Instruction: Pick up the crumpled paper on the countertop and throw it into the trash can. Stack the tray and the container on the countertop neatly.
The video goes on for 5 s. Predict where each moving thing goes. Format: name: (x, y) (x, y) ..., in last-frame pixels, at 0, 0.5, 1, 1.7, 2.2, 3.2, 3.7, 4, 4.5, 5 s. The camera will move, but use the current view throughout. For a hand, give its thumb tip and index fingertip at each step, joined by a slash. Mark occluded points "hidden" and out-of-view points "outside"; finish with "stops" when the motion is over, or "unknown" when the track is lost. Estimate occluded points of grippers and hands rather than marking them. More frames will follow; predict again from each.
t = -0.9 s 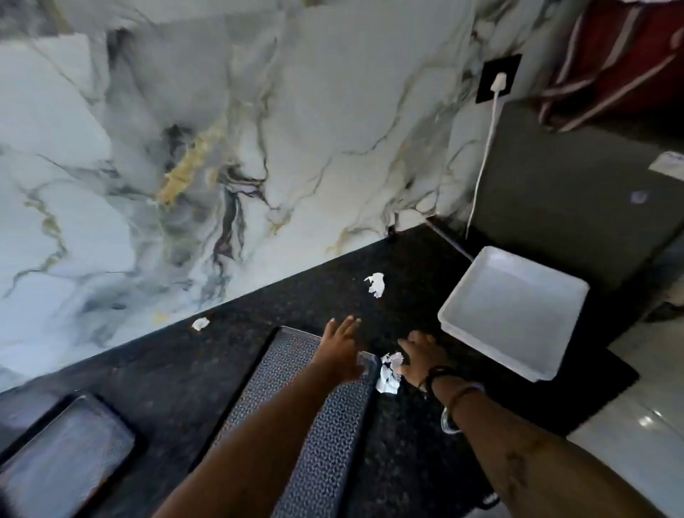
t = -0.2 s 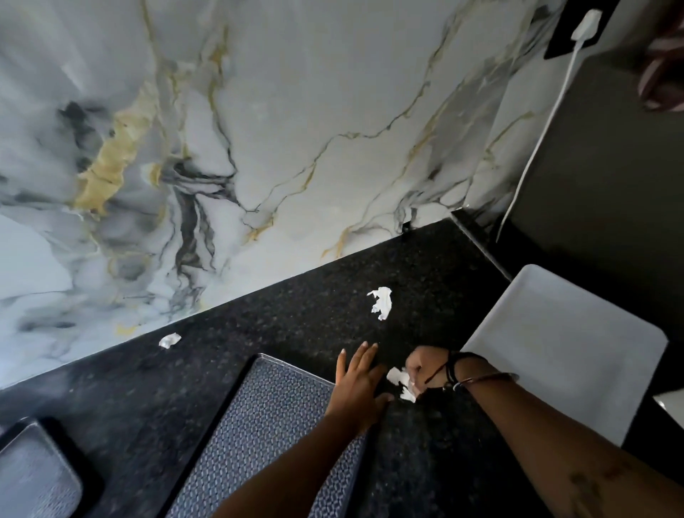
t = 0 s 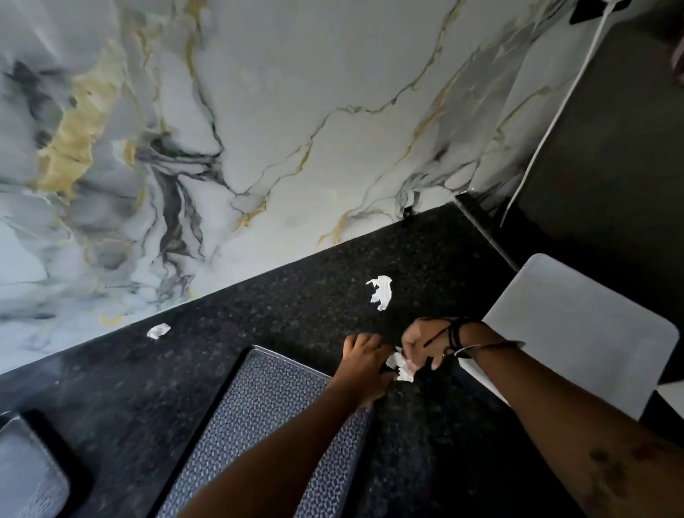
large crumpled white paper: (401, 365) (336, 312) hidden hidden hidden hidden hidden hidden hidden hidden
torn crumpled white paper: (381, 292) (383, 293) (378, 288) (487, 451) hidden hidden hidden hidden hidden hidden
large black patterned tray: (262, 433) (262, 433) (262, 433) (262, 433) (262, 433) (264, 489) outside stops
small black tray: (24, 472) (24, 472) (24, 472) (24, 472) (24, 472) (24, 472) (24, 472) (24, 472) (86, 412) outside
white plastic container: (577, 336) (577, 336) (577, 336) (577, 336) (577, 336) (577, 336) (577, 336) (577, 336) (317, 479) (291, 512)
left hand: (394, 372)/(393, 352) (332, 313)/(334, 317) (160, 337)/(160, 336) (492, 491)/(493, 483) outside outside outside outside outside outside
right hand: (413, 365)/(412, 360) (400, 301)/(401, 305) (374, 296)/(379, 295) (517, 471)/(506, 451) outside (338, 412)/(353, 387) (414, 485)/(415, 505) unknown

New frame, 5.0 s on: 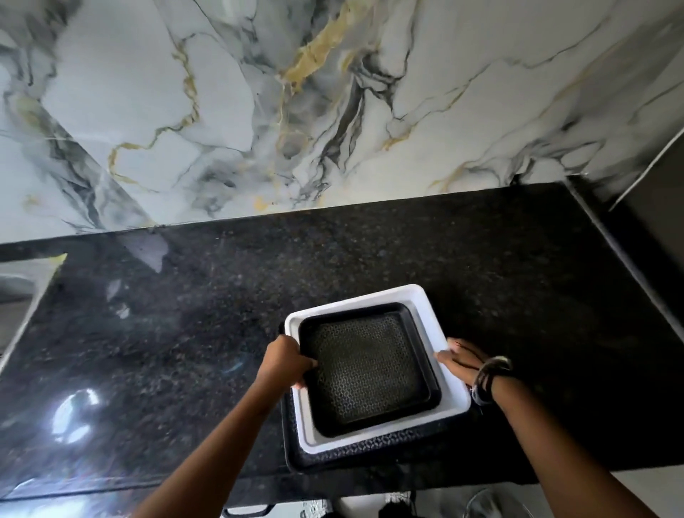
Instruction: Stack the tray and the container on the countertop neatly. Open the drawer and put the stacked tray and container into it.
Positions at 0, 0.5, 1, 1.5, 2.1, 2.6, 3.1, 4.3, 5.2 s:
large black patterned tray: (369, 446) (369, 446) (369, 446) (369, 446) (369, 446) (353, 443) outside outside outside
small black tray: (367, 368) (361, 373) (361, 373) (361, 373) (361, 373) (358, 377) outside (284, 502) (258, 504)
white plastic container: (374, 366) (372, 369) (372, 369) (372, 369) (372, 369) (364, 372) outside (287, 509) (259, 512)
wire rack drawer with black handle: hidden (266, 500) (266, 500) outside outside outside outside outside outside
left hand: (313, 366)/(299, 369) (256, 446)/(224, 401) (238, 465)/(218, 412) (238, 472)/(220, 414) (236, 447)/(226, 412) (281, 376)/(274, 403) outside (229, 506)/(232, 506) outside
right hand: (437, 353)/(442, 348) (421, 495)/(457, 460) outside/(264, 509) outside outside (426, 375)/(445, 397) outside (329, 505)/(352, 494) (383, 508)/outside

